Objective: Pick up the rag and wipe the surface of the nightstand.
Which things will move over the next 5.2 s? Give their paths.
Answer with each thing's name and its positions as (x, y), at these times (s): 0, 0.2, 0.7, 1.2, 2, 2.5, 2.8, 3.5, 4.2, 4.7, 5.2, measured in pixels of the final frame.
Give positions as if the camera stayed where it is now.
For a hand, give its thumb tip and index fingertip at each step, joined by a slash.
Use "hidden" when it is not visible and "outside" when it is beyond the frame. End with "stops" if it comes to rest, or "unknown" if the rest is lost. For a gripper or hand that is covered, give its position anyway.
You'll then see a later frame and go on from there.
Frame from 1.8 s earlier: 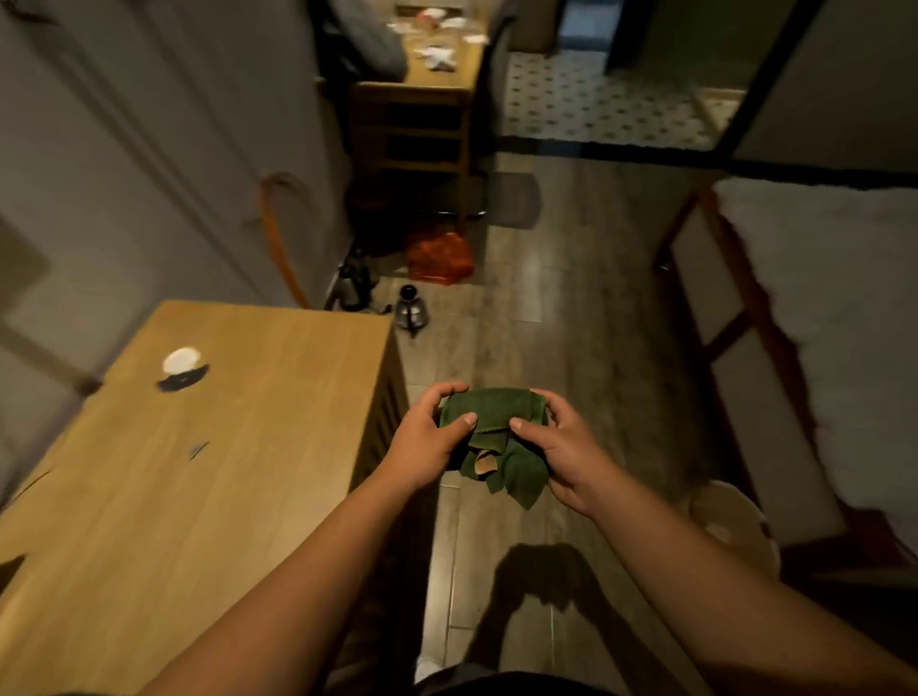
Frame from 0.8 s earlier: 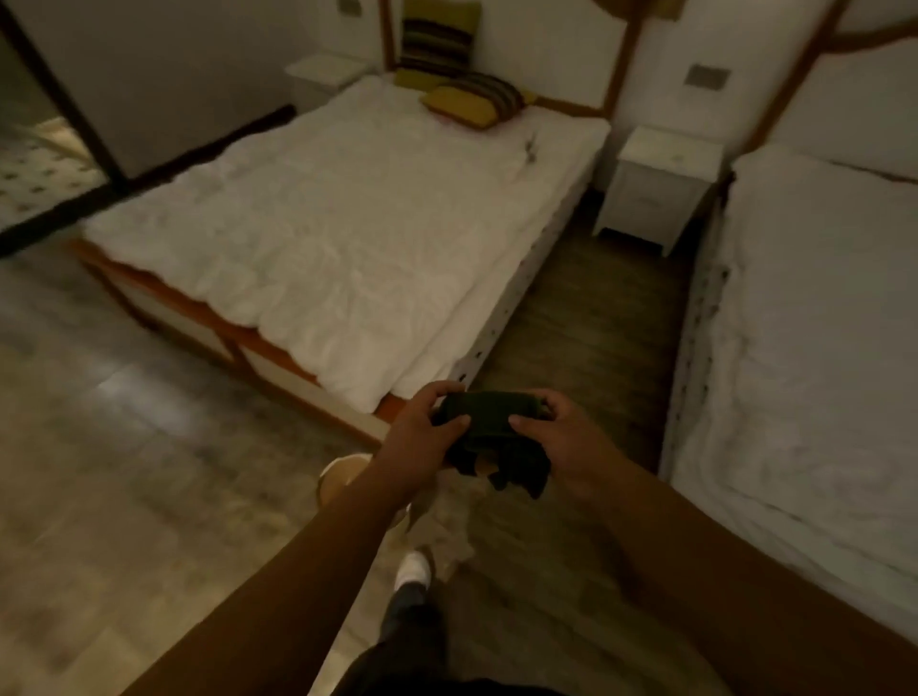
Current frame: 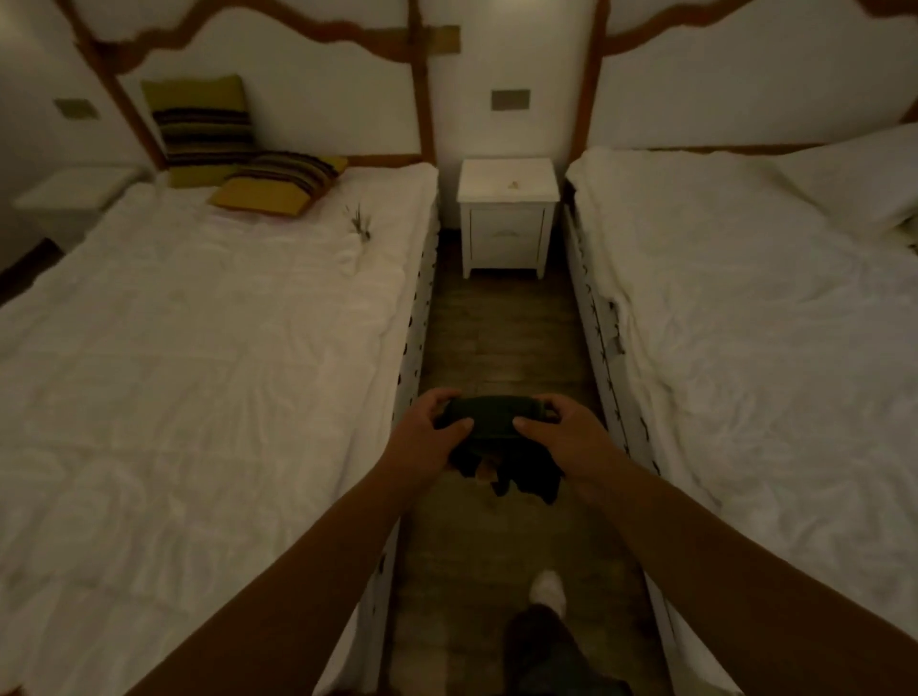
dark green rag: (499, 439) (520, 355) (504, 229) (485, 151) (495, 96) (481, 124) (480, 155) (479, 162) (479, 170) (482, 188) (488, 183)
left hand: (469, 419)/(463, 392) (492, 340)/(485, 318) (484, 216)/(480, 203) (470, 141)/(468, 132) (484, 91)/(482, 82) (471, 122)/(471, 116) (472, 154)/(472, 147) (477, 182)/(468, 175) (477, 180)/(469, 177) stops
right hand: (511, 418)/(519, 409) (528, 339)/(535, 331) (511, 216)/(515, 215) (492, 145)/(496, 145) (501, 91)/(503, 92) (486, 120)/(489, 121) (486, 154)/(489, 151) (473, 169)/(474, 162) (477, 172)/(476, 169) (478, 191)/(479, 188) (485, 186)/(485, 181)

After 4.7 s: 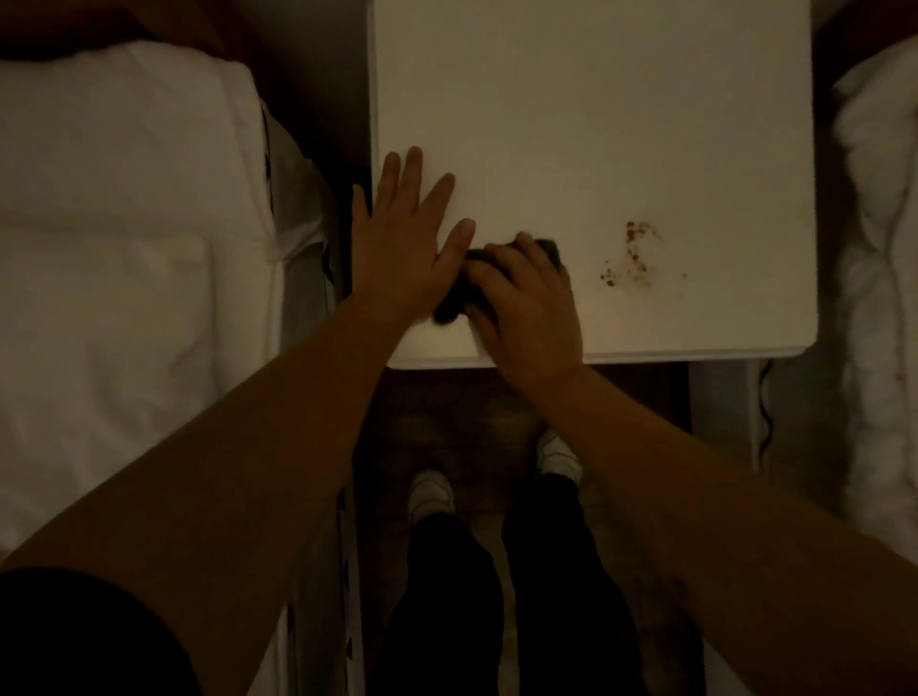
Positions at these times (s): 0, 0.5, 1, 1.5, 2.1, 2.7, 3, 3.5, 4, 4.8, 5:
dark green rag: (491, 273) (511, 210) (492, 105) (521, 229) (594, 183) (687, 147) (710, 182) (646, 259) (711, 215) (384, 316) (442, 330)
left hand: (467, 220)/(443, 177) (455, 208)/(441, 173) (466, 211)/(441, 164) (456, 191)/(442, 187) (538, 188)/(513, 127) (540, 187)/(514, 127) (539, 186)/(513, 126) (542, 187)/(514, 126) (494, 266)/(482, 205) (358, 287)/(369, 277) (392, 322)/(377, 298)
right hand: (472, 302)/(475, 264) (496, 228)/(495, 187) (490, 126)/(487, 87) (515, 245)/(498, 212) (582, 220)/(590, 154) (697, 130)/(710, 116) (691, 199)/(712, 141) (656, 266)/(633, 220) (695, 225)/(733, 173) (377, 356)/(365, 301) (455, 363)/(432, 306)

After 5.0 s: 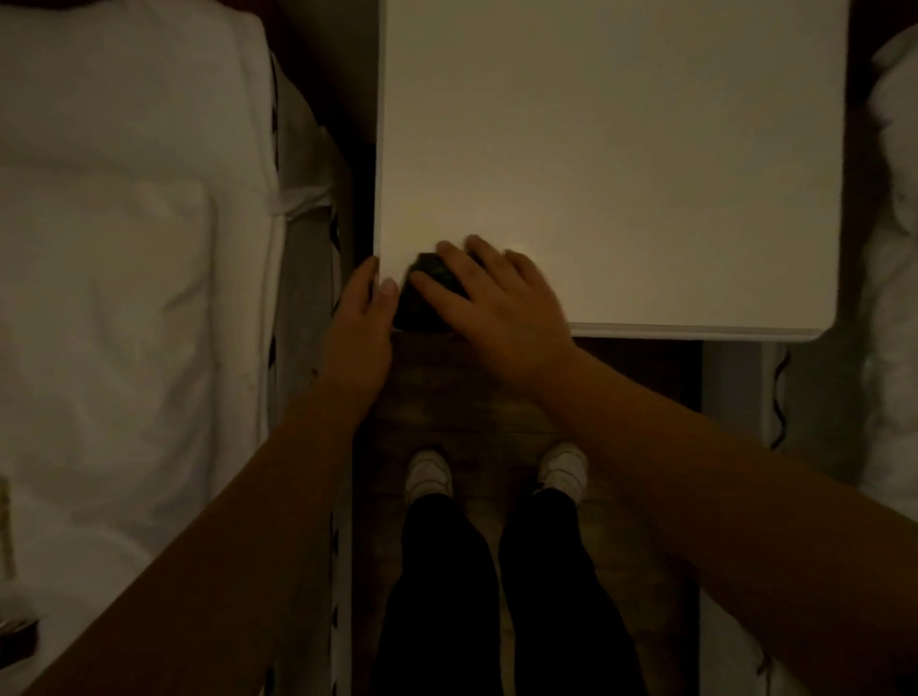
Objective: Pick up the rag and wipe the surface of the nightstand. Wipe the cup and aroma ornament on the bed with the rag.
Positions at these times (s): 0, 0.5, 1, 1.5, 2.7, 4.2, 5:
dark green rag: (438, 291) (714, 298) (465, 370) (104, 523) outside outside outside
left hand: (386, 278)/(375, 256) (423, 308)/(389, 269) (390, 347)/(386, 313) (56, 537)/(18, 506) outside outside outside
right hand: (450, 328)/(428, 265) (728, 352)/(727, 265) (449, 404)/(456, 333) (92, 529)/(94, 471) outside outside outside

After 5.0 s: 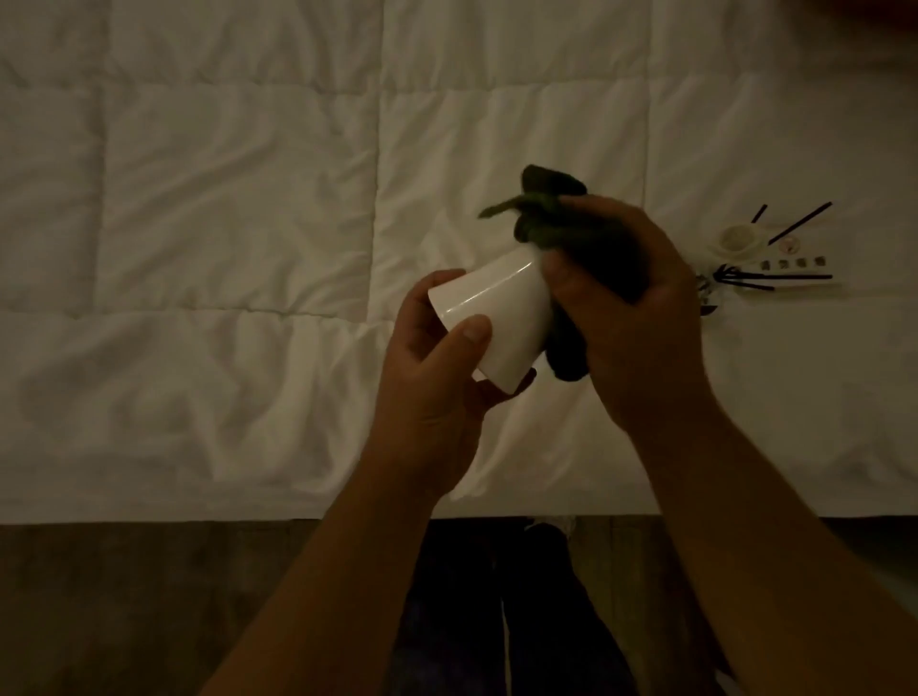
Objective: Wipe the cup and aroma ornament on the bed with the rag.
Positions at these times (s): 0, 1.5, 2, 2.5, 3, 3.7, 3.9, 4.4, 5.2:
dark green rag: (577, 261) (578, 299) (602, 221) (531, 267) (541, 362) (709, 383) (750, 378) (663, 334) (651, 334)
white ceramic cup: (496, 316) (524, 232) (525, 259) (479, 295) (446, 222) (473, 265) stops
white ceramic cup: (627, 266) (627, 266) (627, 266) (627, 266) (627, 266) (627, 266) (626, 268) (599, 351) (601, 370)
left hand: (489, 323)/(474, 279) (533, 256)/(485, 218) (522, 285)/(462, 171) (511, 306)/(473, 226) (418, 208)/(397, 195) (657, 312)/(627, 188) (636, 311)/(634, 213) (620, 413)/(627, 289) (632, 428)/(626, 294)
right hand: (551, 250)/(559, 198) (586, 270)/(573, 246) (576, 192)/(567, 154) (498, 309)/(498, 244) (539, 352)/(550, 307) (730, 361)/(746, 323) (766, 359)/(783, 317) (632, 312)/(635, 274) (636, 299)/(620, 270)

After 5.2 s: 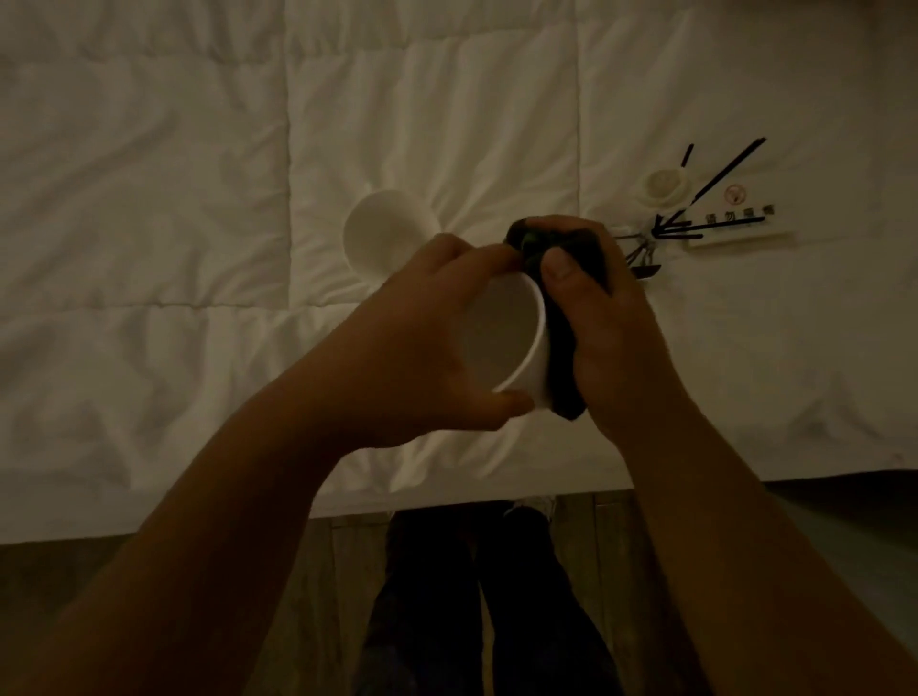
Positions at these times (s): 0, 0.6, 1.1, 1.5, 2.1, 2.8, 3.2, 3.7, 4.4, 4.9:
dark green rag: (559, 294) (595, 265) (603, 221) (596, 295) (589, 312) (638, 366) (697, 362) (824, 365) (914, 287) (788, 257)
white ceramic cup: (502, 337) (501, 240) (509, 303) (510, 251) (535, 372) (515, 227) (513, 223) (505, 221) stops
reed diffuser with white rose: (648, 241) (648, 241) (648, 241) (648, 241) (648, 241) (648, 241) (648, 241) (648, 241) (795, 238) (832, 249)
left hand: (539, 400)/(533, 252) (524, 259)/(476, 233) (519, 312)/(491, 257) (484, 262)/(537, 251) (536, 434)/(563, 271) (552, 277)/(525, 155) (548, 275)/(525, 162) (670, 329)/(630, 242) (769, 254)/(802, 207) (794, 262)/(809, 199)
right hand: (539, 256)/(520, 225) (602, 248)/(611, 201) (601, 182)/(597, 165) (579, 301)/(622, 248) (563, 273)/(552, 243) (686, 325)/(653, 303) (760, 325)/(712, 297) (911, 341)/(884, 308) outside (845, 164)/(731, 177)

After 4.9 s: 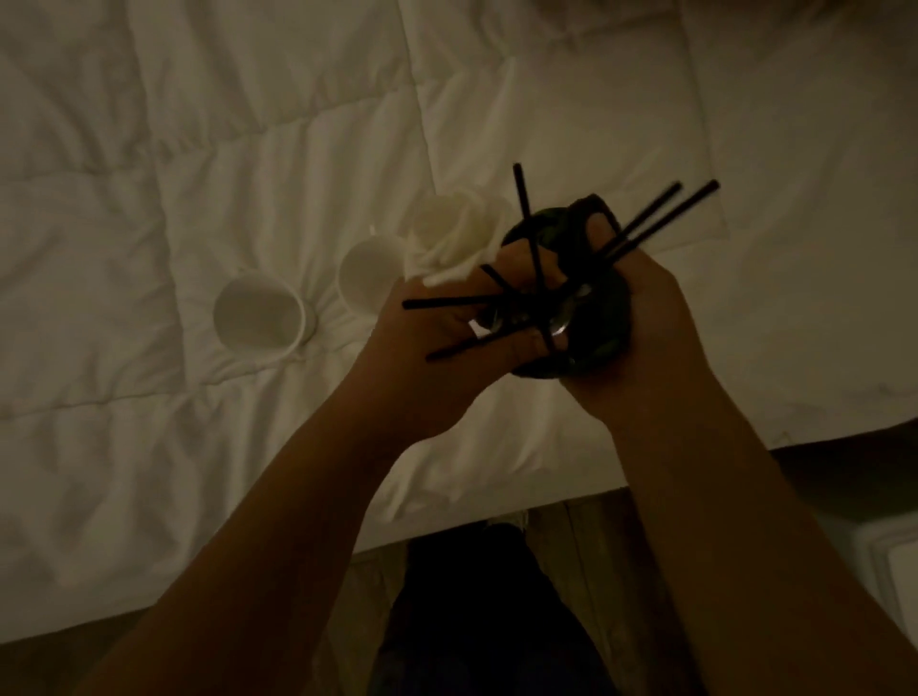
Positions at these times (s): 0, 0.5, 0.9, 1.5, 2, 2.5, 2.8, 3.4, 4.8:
dark green rag: (577, 294) (528, 293) (597, 293) (626, 246) (618, 215) (620, 244) (579, 330) (713, 334) (775, 263)
reed diffuser with white rose: (542, 310) (487, 214) (587, 233) (563, 219) (539, 232) (537, 243) (544, 236) (512, 259) (556, 256)
white no-smoking sign: (591, 229) (591, 229) (591, 229) (591, 229) (591, 229) (591, 229) (591, 229) (591, 229) (695, 274)
left hand: (542, 313)/(547, 256) (503, 216)/(490, 158) (588, 255)/(606, 187) (589, 210)/(567, 211) (573, 242)/(538, 204) (580, 254)/(563, 212) (565, 227)/(533, 201) (515, 267)/(509, 245) (729, 314)/(681, 222)
right hand: (580, 218)/(529, 224) (561, 218)/(474, 219) (649, 214)/(561, 205) (603, 232)/(632, 176) (590, 222)/(600, 152) (624, 213)/(622, 180) (601, 274)/(553, 257) (757, 308)/(714, 282) (743, 277)/(797, 195)

